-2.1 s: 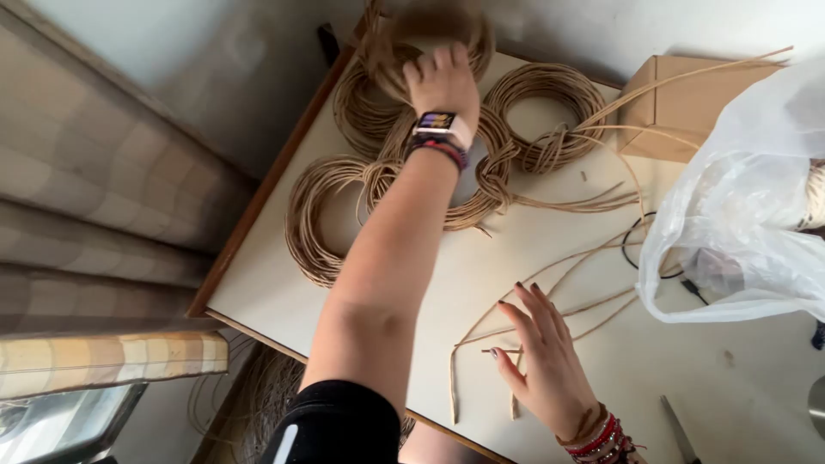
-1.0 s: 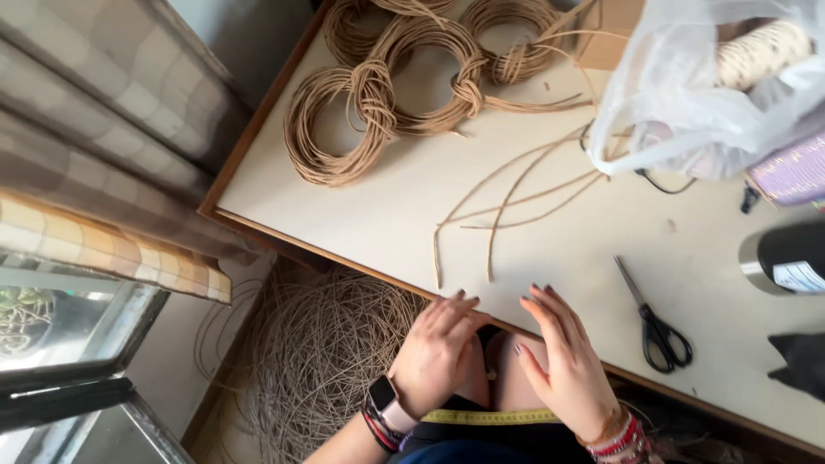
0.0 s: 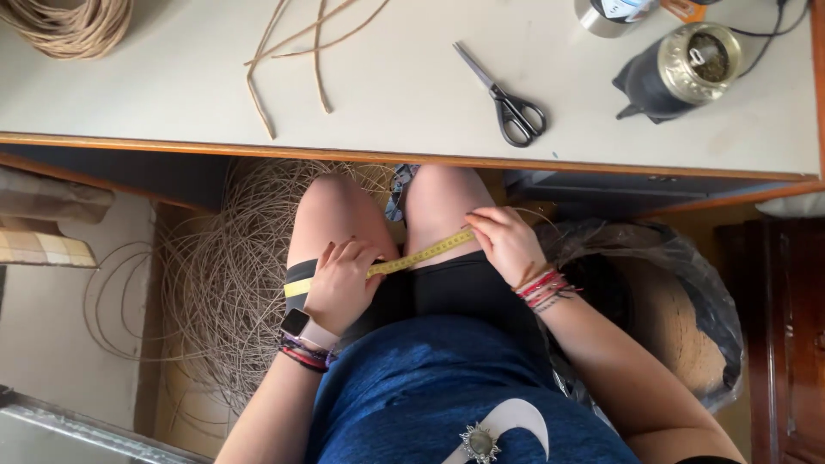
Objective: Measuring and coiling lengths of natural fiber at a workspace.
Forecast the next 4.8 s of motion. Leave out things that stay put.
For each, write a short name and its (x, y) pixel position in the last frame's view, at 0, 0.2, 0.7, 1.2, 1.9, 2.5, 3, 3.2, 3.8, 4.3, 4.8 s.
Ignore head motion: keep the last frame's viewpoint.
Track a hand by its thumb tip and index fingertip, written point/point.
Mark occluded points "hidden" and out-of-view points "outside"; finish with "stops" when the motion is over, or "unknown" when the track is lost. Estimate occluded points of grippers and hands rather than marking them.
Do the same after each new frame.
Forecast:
yellow measuring tape: (419, 255) (426, 250) (337, 290) (317, 325) (408, 321) (369, 294) (366, 291) (349, 283) (368, 295) (406, 292) (443, 329)
long tan fiber strand: (518, 210) (530, 206) (457, 257) (453, 275) (421, 245) (408, 261) (376, 273) (365, 266) (376, 295) (412, 280) (449, 315)
left hand: (383, 280)/(379, 255) (378, 274)/(376, 256) (459, 310)/(465, 302) (453, 335)/(458, 332) (411, 315)/(421, 313) (354, 270)/(355, 260) (368, 275)/(368, 261) (310, 250)/(311, 250) (295, 246)/(268, 215) (312, 283)/(315, 290) (443, 316)/(433, 297)
right hand: (471, 228)/(466, 220) (480, 223)/(480, 221) (472, 262)/(459, 256) (466, 265)/(449, 280) (424, 253)/(404, 251) (420, 258)/(422, 260) (385, 279)/(391, 275) (424, 275)/(413, 263) (450, 300)/(441, 307) (513, 285)/(502, 289) (480, 312)/(473, 322)

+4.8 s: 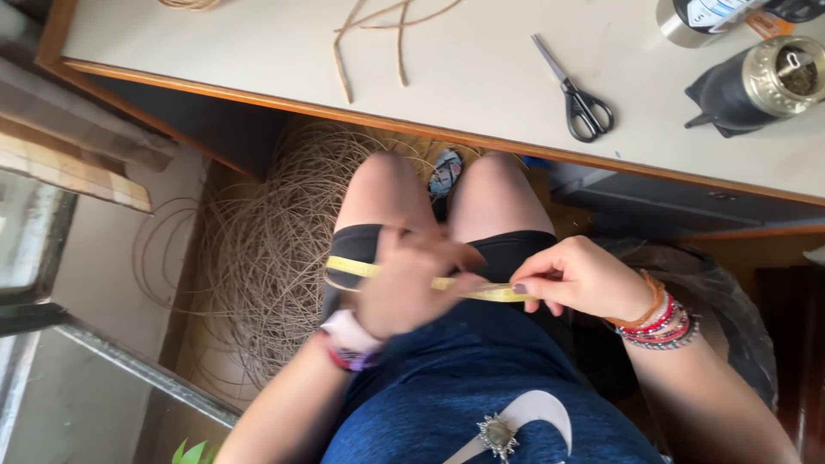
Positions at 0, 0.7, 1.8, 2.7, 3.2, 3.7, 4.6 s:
yellow measuring tape: (490, 291) (489, 278) (539, 276) (544, 269) (436, 299) stops
long tan fiber strand: (490, 286) (481, 271) (522, 274) (528, 267) (480, 214) (432, 223) (490, 215)
left hand: (488, 282)/(477, 267) (364, 262)/(361, 271) (442, 269)/(438, 274) (515, 283)/(516, 264) (469, 224)/(483, 241) (348, 185)/(369, 183) (338, 223)/(361, 209)
right hand: (520, 287)/(512, 297) (598, 285)/(591, 285) (605, 284)/(595, 279) (577, 284)/(571, 278) (493, 213)/(486, 220) (497, 250)/(477, 251) (639, 238)/(615, 244)

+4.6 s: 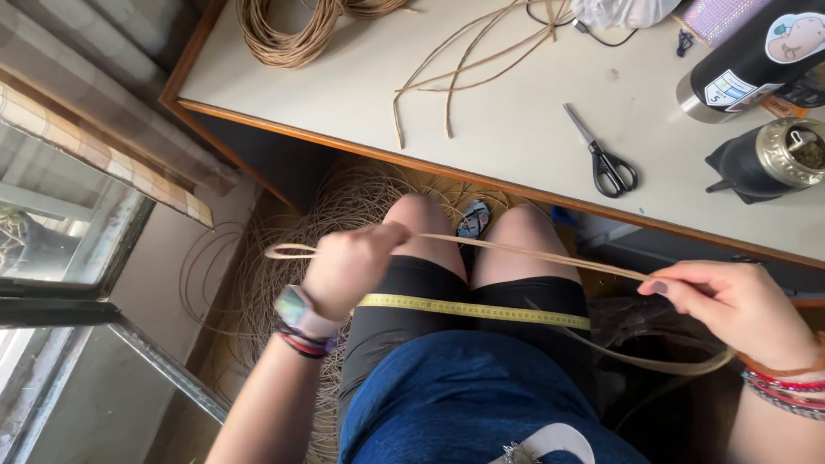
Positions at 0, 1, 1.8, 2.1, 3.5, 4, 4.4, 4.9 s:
long tan fiber strand: (522, 251) (424, 275) (530, 229) (501, 217) (495, 172) (393, 213) (359, 174) (493, 225)
left hand: (384, 246)/(406, 235) (537, 277)/(536, 272) (509, 237)/(507, 248) (503, 209)/(531, 223) (469, 298)/(465, 226) (307, 279)/(313, 278) (441, 209)/(447, 174) (374, 218)/(374, 222)
right hand: (666, 286)/(642, 291) (542, 285)/(540, 293) (566, 240)/(558, 235) (502, 248)/(502, 260) (504, 187)/(496, 210) (453, 229)/(453, 244) (495, 206)/(488, 211) (631, 264)/(633, 266)

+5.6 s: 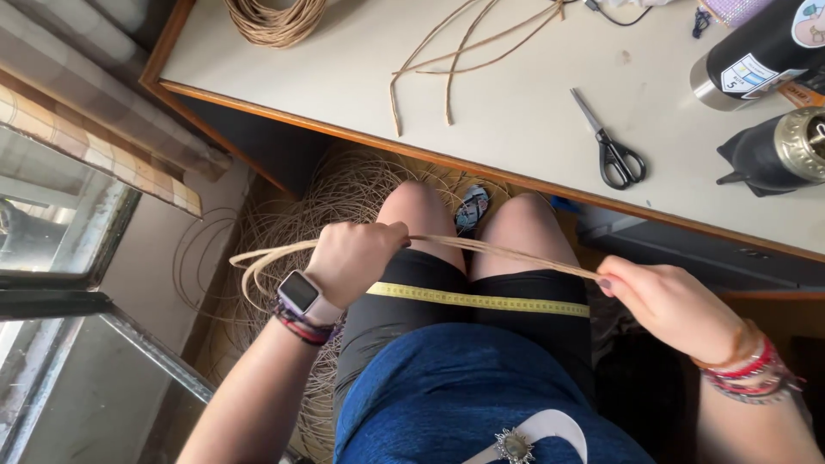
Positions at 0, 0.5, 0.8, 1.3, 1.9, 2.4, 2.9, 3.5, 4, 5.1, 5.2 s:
long tan fiber strand: (496, 250) (534, 253) (527, 224) (474, 189) (474, 242) (512, 261) (407, 267) (497, 267) (500, 217) (469, 253) (505, 273)
left hand: (399, 241)/(386, 246) (498, 247)/(492, 263) (528, 238)/(531, 264) (487, 200)/(505, 221) (280, 159)/(322, 176) (465, 267)/(472, 267) (523, 313)/(532, 239) (473, 298)/(480, 218) (508, 231)/(526, 232) (380, 219)/(361, 252) (518, 297)/(495, 230)
right hand: (608, 284)/(610, 291) (570, 273)/(561, 258) (558, 211)/(535, 210) (520, 222)/(487, 202) (608, 270)/(614, 298) (563, 275)/(573, 281) (530, 279)/(519, 279) (555, 275)/(569, 279) (532, 220)/(525, 215) (559, 292)/(581, 302) (529, 292)/(557, 301)

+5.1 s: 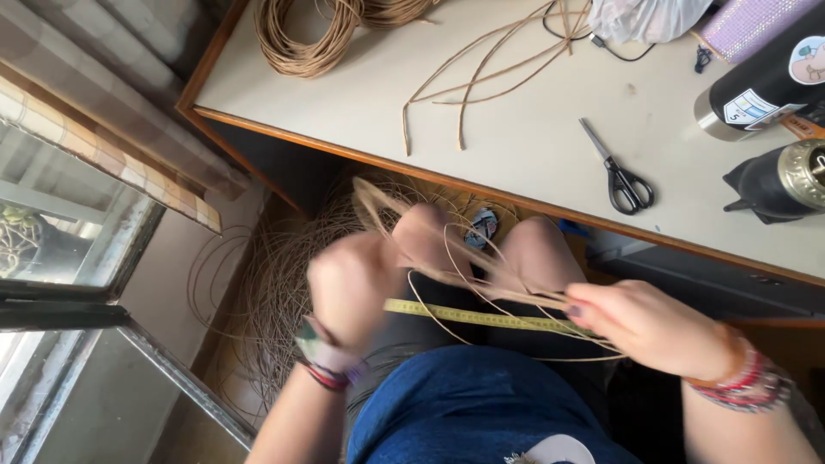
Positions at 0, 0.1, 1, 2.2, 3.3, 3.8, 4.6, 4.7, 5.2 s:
long tan fiber strand: (483, 273) (518, 294) (516, 280) (490, 229) (491, 273) (479, 250) (462, 240) (443, 235) (392, 219)
black-handled scissors: (615, 170) (615, 170) (615, 170) (605, 172) (533, 262) (584, 179) (582, 149) stops
left hand: (399, 240)/(379, 270) (532, 317)/(510, 251) (453, 278)/(455, 262) (477, 249)/(474, 245) (484, 300)/(488, 321) (471, 270)/(471, 298) (453, 269)/(441, 265) (435, 267)/(425, 256) (388, 232)/(392, 237)
right hand: (571, 313)/(593, 324) (541, 313)/(569, 323) (582, 298)/(561, 281) (614, 206)/(627, 185) (552, 295)/(513, 304) (592, 208)/(605, 186) (474, 219)/(470, 216) (461, 216)/(458, 207) (396, 208)/(394, 205)

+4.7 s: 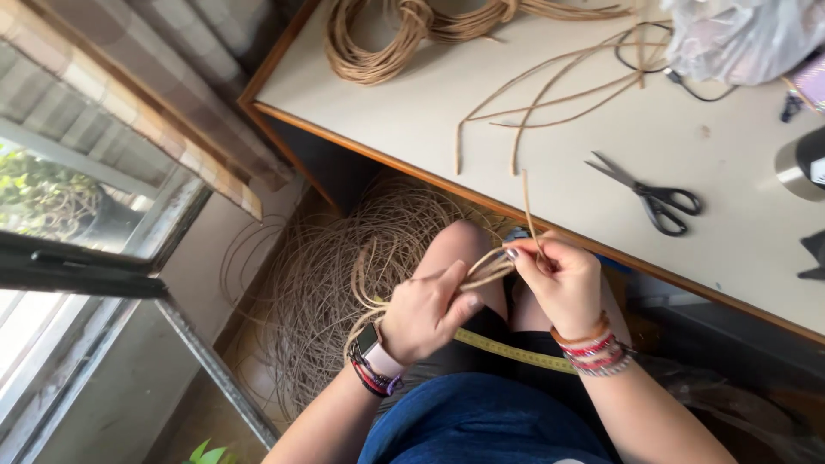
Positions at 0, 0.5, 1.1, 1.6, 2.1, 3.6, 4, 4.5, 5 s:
long tan fiber strand: (490, 268) (439, 244) (493, 243) (522, 276) (551, 331) (505, 244) (503, 284) (517, 279) (560, 310)
left hand: (479, 301)/(467, 285) (433, 255)/(437, 261) (493, 252)/(522, 238) (481, 209)/(484, 206) (507, 290)/(514, 266) (501, 303)/(513, 307) (477, 248)/(505, 246) (425, 233)/(429, 274) (463, 294)/(486, 270)
right hand: (511, 251)/(509, 242) (445, 234)/(443, 230) (512, 289)/(499, 288) (556, 303)/(545, 325) (599, 349)/(596, 358) (551, 294)/(534, 314) (542, 328)/(530, 349) (632, 339)/(613, 338) (659, 359)/(644, 360)

